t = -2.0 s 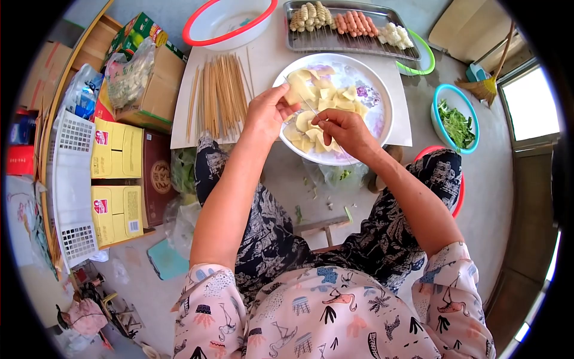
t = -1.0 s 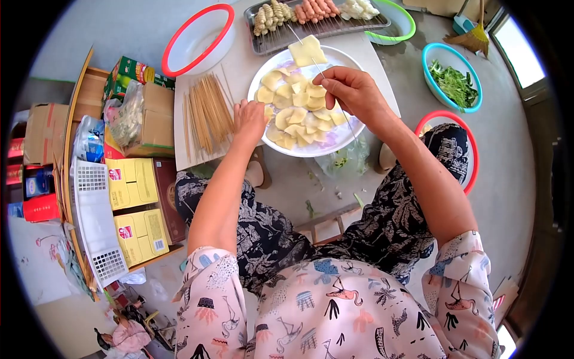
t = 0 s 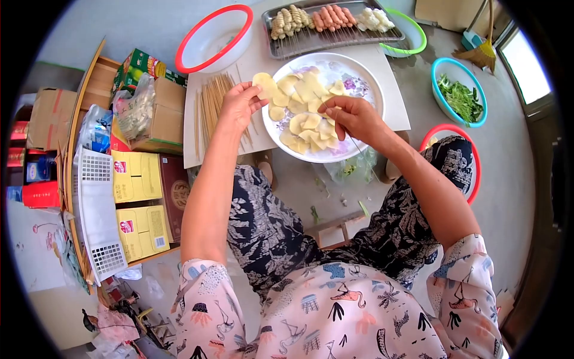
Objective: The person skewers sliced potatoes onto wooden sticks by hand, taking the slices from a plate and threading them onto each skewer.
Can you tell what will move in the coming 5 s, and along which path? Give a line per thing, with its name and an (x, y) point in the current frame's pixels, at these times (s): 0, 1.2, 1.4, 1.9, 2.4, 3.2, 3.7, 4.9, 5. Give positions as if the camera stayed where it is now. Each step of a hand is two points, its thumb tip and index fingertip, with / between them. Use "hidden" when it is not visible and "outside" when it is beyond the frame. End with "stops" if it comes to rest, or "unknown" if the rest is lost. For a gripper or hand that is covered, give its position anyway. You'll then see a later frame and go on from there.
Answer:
thin wooden skewer: (330, 115) (299, 120) (299, 122) (301, 113) (296, 118) (299, 114) stops
squarish potato slice: (309, 88) (278, 102) (278, 103) (284, 93) (279, 102) (283, 97) (283, 99) (287, 101) (287, 102)
oval potato slice: (264, 85) (259, 87) (259, 88) (259, 78) (253, 75) (265, 77) (264, 81) (266, 85) (267, 85)
left hand: (262, 88)/(259, 86) (247, 77)/(259, 72) (247, 79)/(260, 71) (255, 86)/(255, 76) (250, 82)/(248, 79) (259, 84)/(257, 80) (255, 82)/(256, 85) stops
right hand: (330, 112)/(323, 115) (301, 123)/(295, 127) (301, 124)/(295, 128) (305, 116)/(298, 121) (300, 123)/(293, 128) (302, 118)/(298, 123) (303, 120)/(300, 123) (310, 117)/(305, 117) (310, 117)/(305, 117)

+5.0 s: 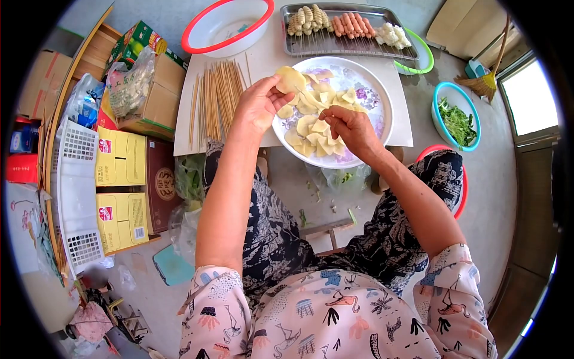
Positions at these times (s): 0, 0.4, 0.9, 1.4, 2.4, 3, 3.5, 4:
thin wooden skewer: (323, 117) (323, 117) (321, 116) (322, 116) (322, 115) (321, 119) (323, 117) (420, 83)
squarish potato slice: (309, 101) (310, 100) (306, 99) (299, 94) (306, 92) (304, 97) (305, 94) (426, 57)
oval potato slice: (290, 80) (287, 79) (291, 85) (285, 80) (290, 74) (291, 81) (292, 79) (428, 46)
left hand: (277, 77)/(281, 76) (273, 75)/(276, 76) (279, 79)/(282, 79) (271, 74)/(273, 79) (293, 83)/(293, 81) (293, 81)/(294, 83) (277, 71)/(288, 77) (276, 89)/(278, 91)
right hand: (331, 121)/(325, 120) (331, 121)/(326, 119) (330, 121)/(324, 121) (330, 123)/(325, 125) (326, 121)/(320, 125) (326, 124)/(321, 128) (327, 121)/(322, 125) (423, 91)/(412, 86)

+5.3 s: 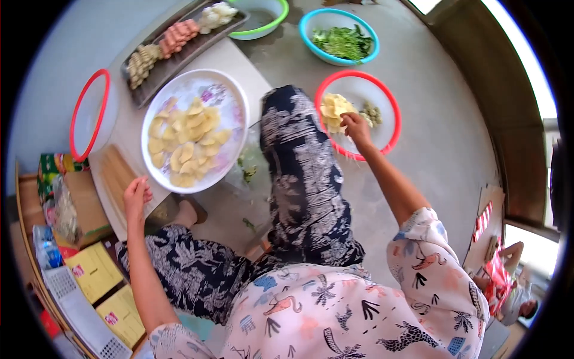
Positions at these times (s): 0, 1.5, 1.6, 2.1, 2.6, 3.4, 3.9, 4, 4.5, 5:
thin wooden skewer: hidden hidden hidden (171, 150) (184, 131) (185, 121) (167, 162) (166, 164) (160, 166) (157, 167)
large round potato slice: hidden hidden hidden hidden hidden (172, 151) (129, 141) (128, 139) (123, 140) (123, 142)
left hand: (142, 180)/(146, 178) (146, 214)/(148, 217) (146, 216)/(149, 217) (174, 213)/(177, 213) (206, 195)/(212, 194) (169, 155)/(165, 153) (128, 151)/(128, 149) stops
right hand: (343, 118)/(340, 117) (167, 141)/(171, 143) (168, 140)/(173, 142) (170, 149)/(174, 151) (171, 118)/(168, 126) (174, 109)/(169, 115) (161, 161)/(158, 168) (160, 163)/(157, 170) (154, 165)/(153, 172) (152, 166)/(151, 173)

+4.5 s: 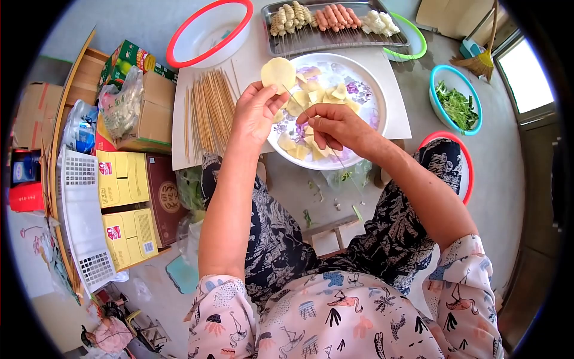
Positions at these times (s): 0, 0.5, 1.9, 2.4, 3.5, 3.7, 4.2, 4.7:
thin wooden skewer: (317, 127) (314, 125) (312, 118) (316, 117) (313, 120) (314, 120) (321, 118) (373, 97)
large round potato slice: (278, 74) (277, 76) (284, 91) (285, 94) (280, 92) (286, 93) (305, 99) (363, 54)
left hand: (275, 86)/(271, 81) (275, 87)/(271, 81) (270, 84)/(274, 85) (266, 85)/(274, 87) (268, 90)/(272, 89) (274, 91)/(279, 90) (295, 96)/(298, 93) (287, 105)/(289, 102)
right hand: (313, 121)/(302, 126) (311, 121)/(300, 126) (315, 118)/(306, 116) (319, 120)/(312, 117) (317, 125)/(312, 127) (315, 122)/(310, 126) (322, 120)/(319, 125) (369, 79)/(361, 82)

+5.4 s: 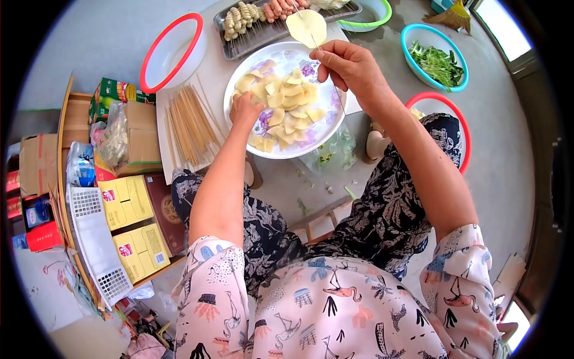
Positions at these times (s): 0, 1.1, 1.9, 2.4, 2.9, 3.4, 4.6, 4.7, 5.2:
thin wooden skewer: (325, 61) (261, 112) (252, 117) (259, 111) (259, 113) (255, 115) (253, 116) stops
large round potato slice: (307, 28) (239, 95) (233, 104) (237, 96) (238, 99) (237, 102) (233, 103) (233, 103) (228, 102)
angular potato slice: (242, 95) (210, 76) (212, 80) (213, 83) (211, 86) (202, 84) (208, 85) stops
left hand: (263, 107)/(253, 98) (204, 83)/(206, 84) unknown
right hand: (318, 53)/(312, 59) (266, 117)/(259, 118) (261, 124)/(252, 125) (264, 118)/(258, 118) (267, 119)/(262, 116) (267, 123)/(261, 120) (261, 125)/(256, 124) (262, 124)/(256, 123) (254, 122)/(251, 121)

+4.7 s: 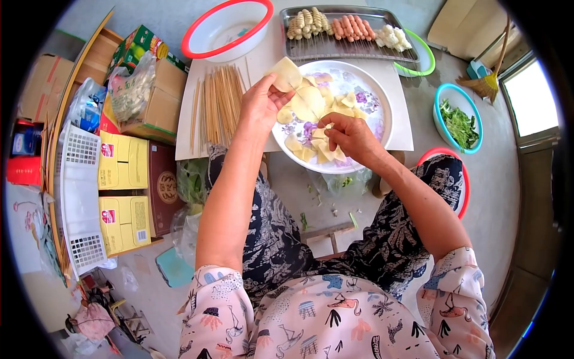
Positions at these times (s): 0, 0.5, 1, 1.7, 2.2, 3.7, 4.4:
thin wooden skewer: (323, 123) (320, 121) (316, 122) (316, 120) (395, 90) (419, 195) (423, 195)
large round potato slice: (308, 103) (304, 100) (294, 93) (295, 94) (383, 55) (427, 180) (431, 176)
angular potato slice: (284, 74) (286, 77) (275, 72) (277, 73) (376, 28) (430, 168) (436, 166)
left hand: (274, 74)/(277, 75) (276, 76)/(278, 76) (272, 74)/(272, 74) (275, 76)/(274, 79) (258, 71)/(269, 74) (259, 88)/(267, 92) (250, 93)/(258, 96)
right hand: (329, 134)/(323, 131) (323, 129)/(319, 127) (325, 130)/(319, 130) (323, 128)/(317, 131) (397, 106)/(385, 103) (417, 194)/(418, 191) (427, 189)/(428, 186)

